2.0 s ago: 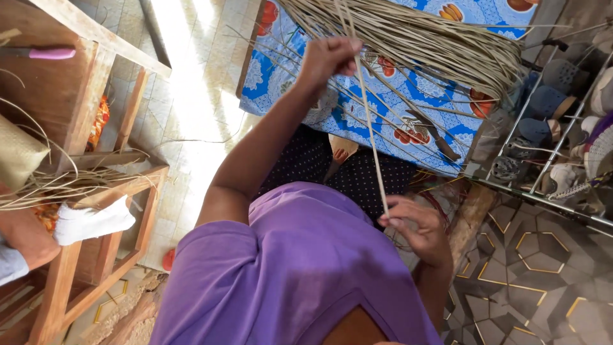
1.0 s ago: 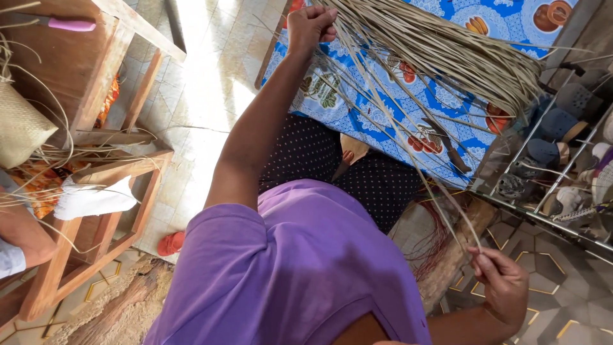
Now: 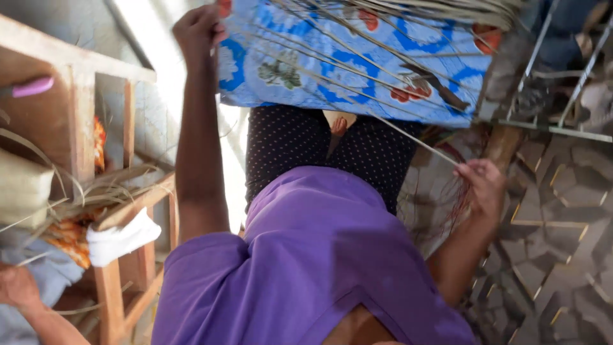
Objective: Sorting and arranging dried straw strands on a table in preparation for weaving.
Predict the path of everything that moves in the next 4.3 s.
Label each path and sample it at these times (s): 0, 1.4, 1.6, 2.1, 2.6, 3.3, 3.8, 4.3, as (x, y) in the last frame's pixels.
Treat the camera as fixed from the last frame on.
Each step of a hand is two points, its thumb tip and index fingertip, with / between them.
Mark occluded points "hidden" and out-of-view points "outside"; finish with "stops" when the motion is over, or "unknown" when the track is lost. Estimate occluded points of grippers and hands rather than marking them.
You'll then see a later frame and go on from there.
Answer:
dried straw strand: (345, 98) (365, 57) (365, 57) (365, 57) hidden hidden hidden hidden
dried straw strand: hidden hidden hidden hidden hidden outside (412, 3) (414, 14)
left hand: (221, 12)/(220, 12) (332, 17)/outside (333, 18)/outside (349, 29)/(358, 15) (427, 0)/outside outside/(429, 3) (394, 10)/(392, 17) (320, 37)/(318, 44)
right hand: (463, 165)/(470, 163) (489, 25)/(492, 22) (467, 23)/(477, 18) (463, 19)/(470, 17) (465, 12)/(473, 7) outside outside outside

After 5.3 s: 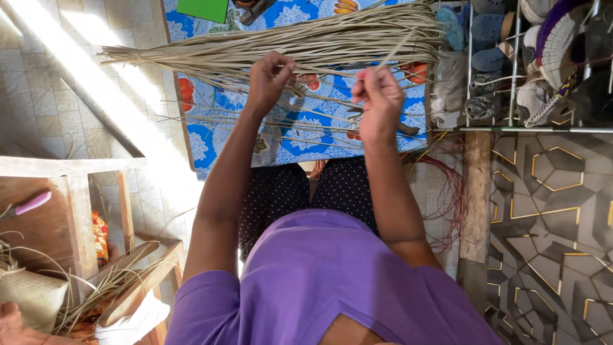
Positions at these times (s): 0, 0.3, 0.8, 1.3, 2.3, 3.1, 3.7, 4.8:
dried straw strand: (330, 77) (369, 67) (377, 85) (319, 122) (307, 184) (325, 180) (532, 15) (273, 136)
left hand: (291, 65)/(292, 69) (256, 54)/(256, 59) (255, 53)/(249, 30) (322, 145)/(338, 135) (184, 278)/(203, 279) (319, 179)/(330, 182) (217, 154)/(225, 164) (202, 84)/(210, 81)
right hand: (368, 73)/(360, 81) (504, 77)/(497, 76) (511, 90)/(501, 82) (334, 148)/(340, 158) (419, 109)/(404, 111) (335, 174)/(328, 169) (581, 142)/(578, 136) (371, 199)/(373, 207)

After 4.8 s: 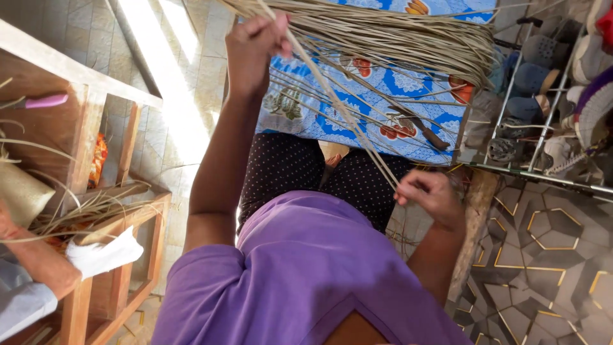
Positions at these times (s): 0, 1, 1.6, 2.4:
dried straw strand: (330, 96) (365, 119) (365, 121) (346, 110)
left hand: (285, 20)/(291, 23) (271, 20)/(270, 27) (259, 29)/(257, 35) (223, 38)/(220, 39)
right hand: (399, 187)/(399, 196) (482, 229)/(481, 230) (493, 217)/(485, 216) (460, 174)/(470, 176)

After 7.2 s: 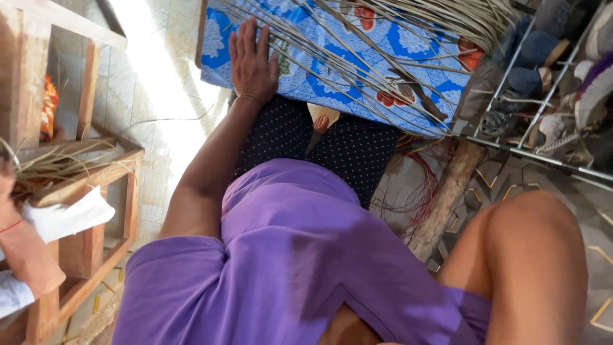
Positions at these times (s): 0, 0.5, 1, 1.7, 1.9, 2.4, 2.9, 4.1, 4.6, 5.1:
dried straw strand: hidden hidden hidden (395, 57) (365, 62) (348, 81) (372, 89) (431, 76) (584, 22) (422, 71)
left hand: (278, 51)/(265, 22) (277, 57)/(268, 29) (279, 56)/(272, 28) (310, 70)/(313, 49) (340, 79)/(363, 63) (341, 94)/(335, 98) (311, 120)/(310, 126) (400, 79)/(406, 83) (367, 10)/(371, 25) unknown

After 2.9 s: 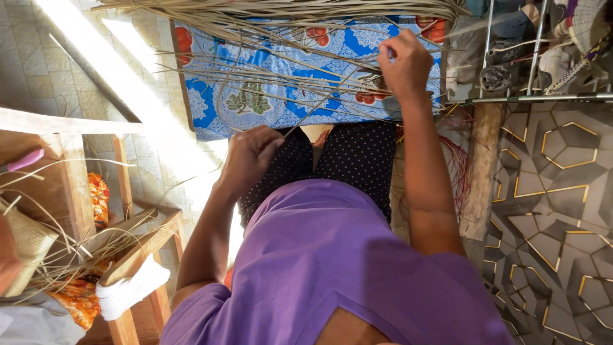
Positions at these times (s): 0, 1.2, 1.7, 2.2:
dried straw strand: (330, 93) (356, 68) outside (373, 60)
left hand: (282, 141)/(283, 146) (330, 81)/(337, 82) (290, 33)/(299, 43) unknown
right hand: (386, 42)/(384, 50) (340, 82)/(336, 76) (506, 79)/(502, 78) (601, 118)/(594, 104)

